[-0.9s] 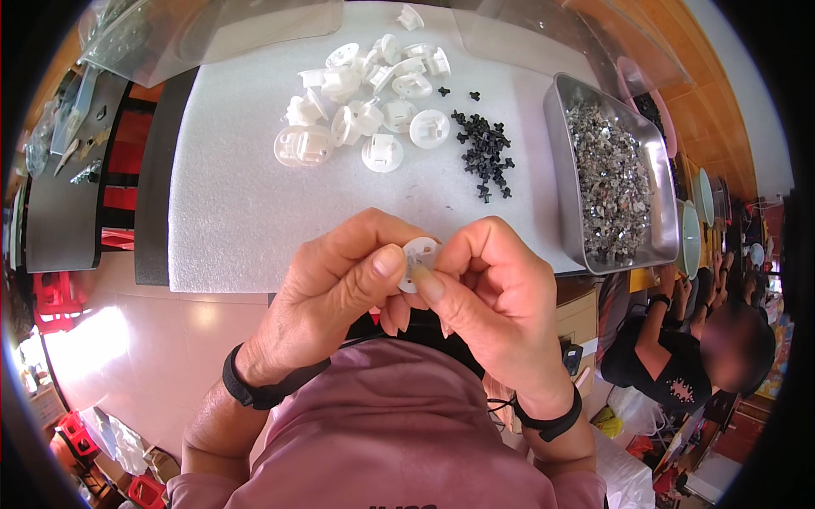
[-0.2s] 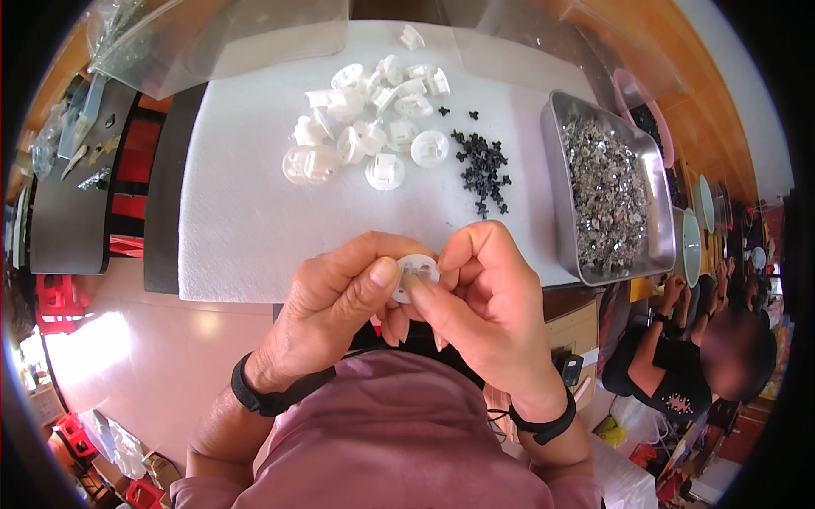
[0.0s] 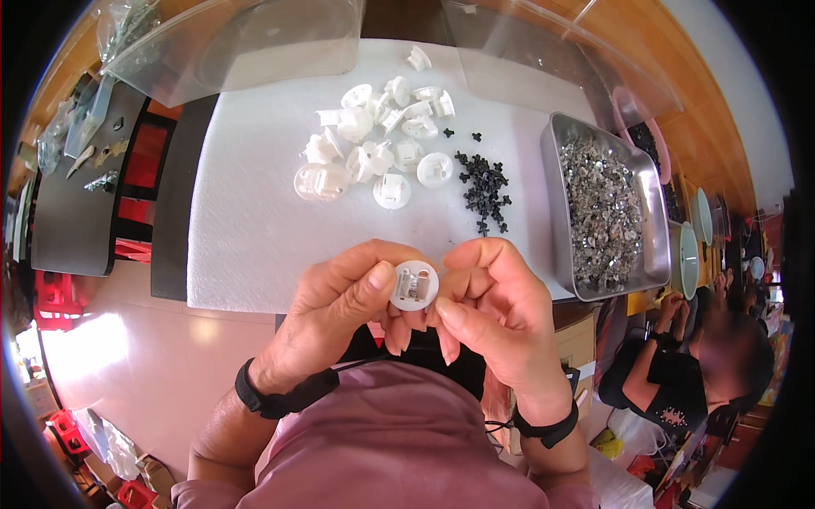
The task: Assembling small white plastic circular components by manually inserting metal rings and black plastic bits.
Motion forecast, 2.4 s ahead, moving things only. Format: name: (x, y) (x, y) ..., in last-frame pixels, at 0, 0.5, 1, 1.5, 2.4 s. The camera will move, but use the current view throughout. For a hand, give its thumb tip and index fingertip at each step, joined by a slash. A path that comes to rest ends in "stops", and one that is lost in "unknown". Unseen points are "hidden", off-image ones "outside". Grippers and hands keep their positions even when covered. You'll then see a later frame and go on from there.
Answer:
white round plastic component with metal insert: (414, 285) (421, 293) (424, 300) (423, 302) (424, 288)
left hand: (382, 262)/(426, 269) (398, 277)/(433, 281) (413, 279)/(433, 297) (414, 282)/(438, 293) (407, 275)/(435, 273)
right hand: (444, 304)/(451, 261) (431, 303)/(439, 271) (428, 307)/(437, 278) (429, 311)/(450, 291) (426, 295)/(426, 276)

